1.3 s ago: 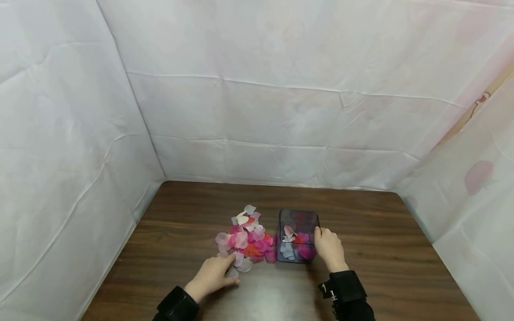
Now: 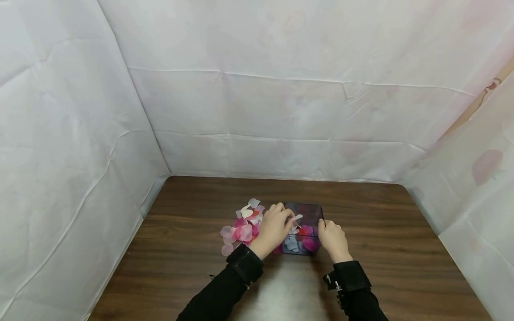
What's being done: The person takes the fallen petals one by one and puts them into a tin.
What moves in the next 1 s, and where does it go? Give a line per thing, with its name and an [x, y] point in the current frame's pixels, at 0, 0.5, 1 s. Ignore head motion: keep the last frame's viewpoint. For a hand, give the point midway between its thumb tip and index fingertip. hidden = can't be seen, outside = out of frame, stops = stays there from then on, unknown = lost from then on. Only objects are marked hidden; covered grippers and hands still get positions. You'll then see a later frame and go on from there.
left hand: [294, 221] [283, 220] [252, 246]

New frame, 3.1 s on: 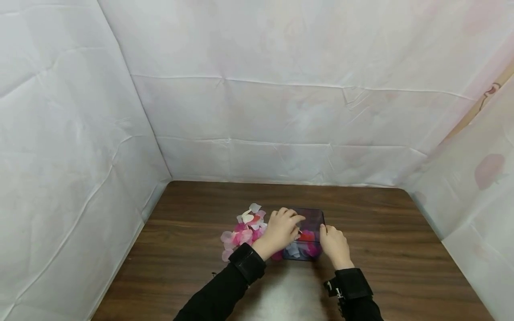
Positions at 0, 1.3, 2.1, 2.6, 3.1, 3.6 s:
left hand: [301, 225] [263, 251] [278, 223] [278, 217] [258, 235] [259, 231]

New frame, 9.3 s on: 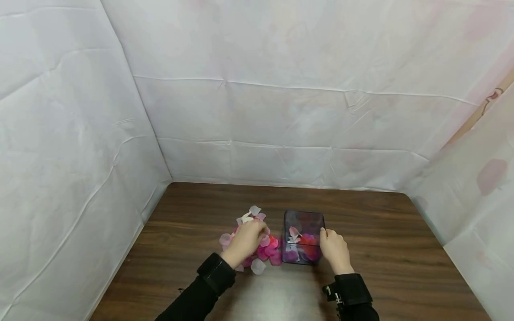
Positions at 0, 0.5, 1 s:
left hand: [266, 236] [306, 228] [311, 228]

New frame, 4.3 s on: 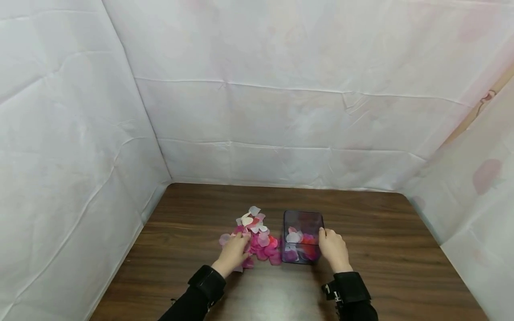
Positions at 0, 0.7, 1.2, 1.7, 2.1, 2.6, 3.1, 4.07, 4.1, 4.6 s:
light pink petal: [239, 268] hidden hidden [299, 221] hidden hidden hidden hidden hidden hidden
pale pink petal: [224, 239] [224, 239] [224, 239] [224, 239] [224, 239] [224, 239] [222, 243] [272, 219] [276, 218] hidden
left hand: [248, 249] [243, 255] [252, 236] [300, 228] [307, 240] [256, 226] [222, 250] [272, 218] [276, 217] [306, 234]

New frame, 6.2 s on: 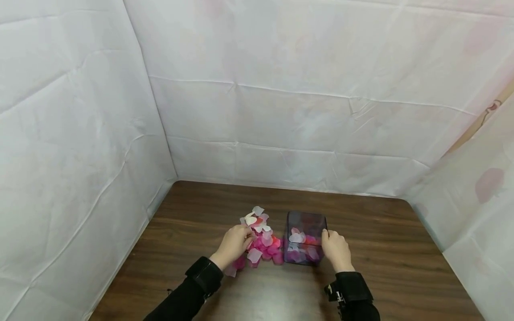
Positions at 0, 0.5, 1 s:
left hand: [254, 241] [291, 222] [304, 231]

